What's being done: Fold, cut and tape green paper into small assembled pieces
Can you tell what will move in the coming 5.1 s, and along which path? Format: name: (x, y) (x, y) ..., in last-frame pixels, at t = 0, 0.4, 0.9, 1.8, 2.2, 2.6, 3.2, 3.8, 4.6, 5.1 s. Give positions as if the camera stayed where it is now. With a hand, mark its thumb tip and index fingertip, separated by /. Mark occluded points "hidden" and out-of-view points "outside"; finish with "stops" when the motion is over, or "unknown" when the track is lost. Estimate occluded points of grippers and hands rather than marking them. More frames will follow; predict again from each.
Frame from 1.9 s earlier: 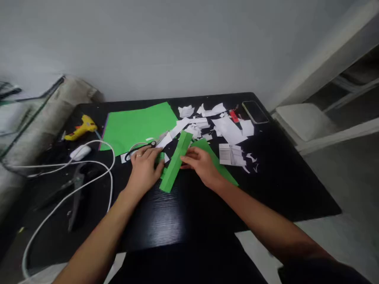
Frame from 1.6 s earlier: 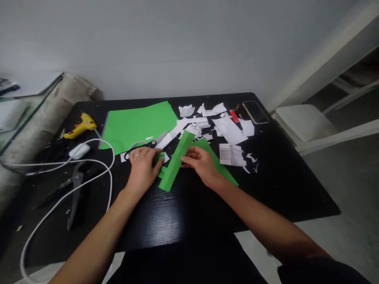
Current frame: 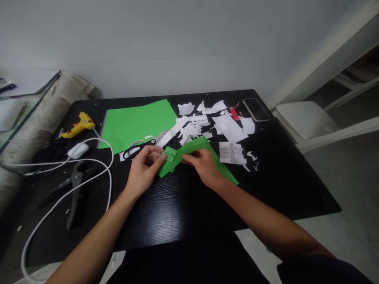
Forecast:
long creased green paper strip: (179, 155) (178, 160) (172, 158) (169, 172) (170, 180) (191, 182) (176, 157) (175, 163) (174, 165) (174, 167)
left hand: (166, 156)/(164, 152) (167, 157)/(167, 149) (170, 159)/(168, 153) (168, 159)/(167, 155) (171, 166)/(170, 158) (180, 179)/(183, 174) (170, 159)/(165, 153) (175, 164)/(173, 162) stops
right hand: (177, 155)/(181, 153) (180, 151)/(179, 151) (173, 160)/(176, 152) (178, 158)/(175, 157) (172, 160)/(177, 166) (183, 181)/(180, 179) (177, 157)/(181, 154) (173, 165)/(175, 159) stops

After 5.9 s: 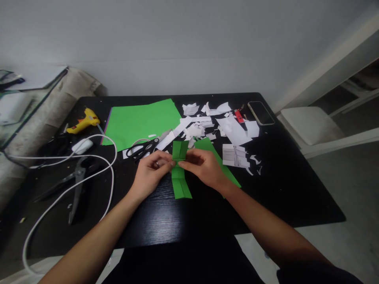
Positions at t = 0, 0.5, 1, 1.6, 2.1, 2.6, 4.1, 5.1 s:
long creased green paper strip: (179, 170) (176, 174) (179, 186) (176, 180) (179, 170) (175, 185) (168, 180) (166, 185)
left hand: (176, 164)/(173, 162) (174, 162)/(173, 160) (172, 163)/(173, 164) (175, 161)/(172, 153) (162, 151)/(162, 147) (172, 160)/(172, 159) (177, 166)/(178, 164) (172, 161)/(170, 166)
right hand: (175, 165)/(179, 159) (177, 162)/(181, 160) (180, 164)/(180, 162) (180, 158)/(182, 156) (182, 154)/(186, 153) (177, 162)/(181, 158) (178, 159)/(180, 160) (175, 166)/(177, 169)

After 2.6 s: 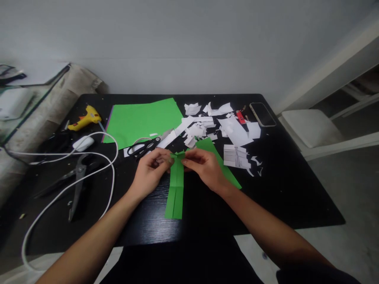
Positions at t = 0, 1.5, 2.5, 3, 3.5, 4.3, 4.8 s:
long creased green paper strip: (176, 184) (169, 179) (167, 184) (167, 178) (179, 173) (178, 164) (178, 166)
right hand: (179, 161)/(182, 158) (180, 158)/(181, 160) (176, 165)/(178, 168) (176, 168)/(177, 157) (181, 154)/(184, 156) stops

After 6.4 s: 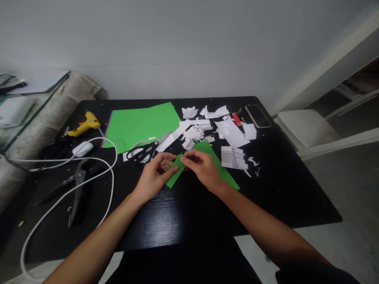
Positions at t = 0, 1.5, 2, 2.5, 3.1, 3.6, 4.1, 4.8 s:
long creased green paper strip: (175, 171) (173, 167) (171, 171) (175, 162) (173, 164) (180, 180) (183, 179) (180, 181)
left hand: (179, 168)/(176, 160) (174, 158)/(173, 166) (171, 156)/(173, 162) (172, 158)/(172, 156) (173, 164)/(172, 160) (172, 163)/(172, 158) (172, 161)/(172, 157) (171, 160)/(171, 155)
right hand: (179, 158)/(182, 159) (180, 162)/(179, 152) (180, 161)/(178, 160) (174, 164)/(177, 161) (177, 165)/(178, 156) (177, 166)/(178, 155) (176, 164)/(180, 153) (175, 169)/(180, 154)

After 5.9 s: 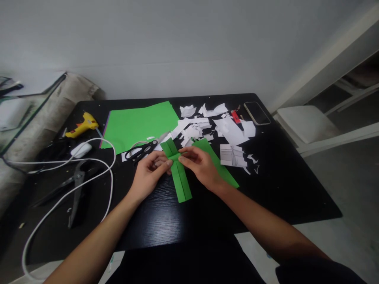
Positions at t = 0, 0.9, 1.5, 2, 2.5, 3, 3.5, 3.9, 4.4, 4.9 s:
long creased green paper strip: (178, 170) (179, 179) (179, 177) (167, 167) (177, 158) (175, 161) stops
left hand: (174, 161)/(171, 158) (171, 160)/(170, 153) (170, 159)/(169, 160) (163, 160)/(164, 159) (174, 168)/(176, 161) (172, 164)/(172, 158) (171, 160)/(165, 160) (173, 163)/(168, 158) stops
right hand: (176, 159)/(180, 153) (175, 162)/(179, 158) (174, 163)/(177, 161) (179, 163)/(175, 152) (179, 157)/(180, 151) (179, 160)/(178, 155) (173, 169)/(174, 159) (176, 165)/(175, 161) stops

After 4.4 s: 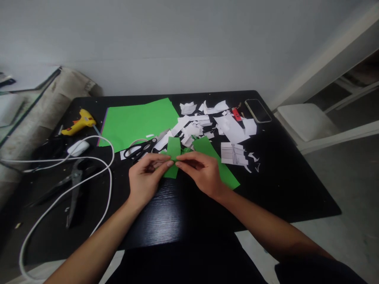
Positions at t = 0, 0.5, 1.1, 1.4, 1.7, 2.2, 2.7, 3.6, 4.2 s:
long creased green paper strip: (173, 158) (174, 157) (174, 158) (174, 158) (174, 157) (175, 157) (175, 159) (178, 176) (180, 175)
left hand: (174, 161)/(168, 159) (173, 161)/(168, 160) (172, 163)/(169, 159) (170, 162)/(170, 159) (170, 161)/(171, 159) (170, 161)/(170, 160) (171, 161)/(172, 159) (172, 162)/(174, 161) (173, 164)/(175, 162)

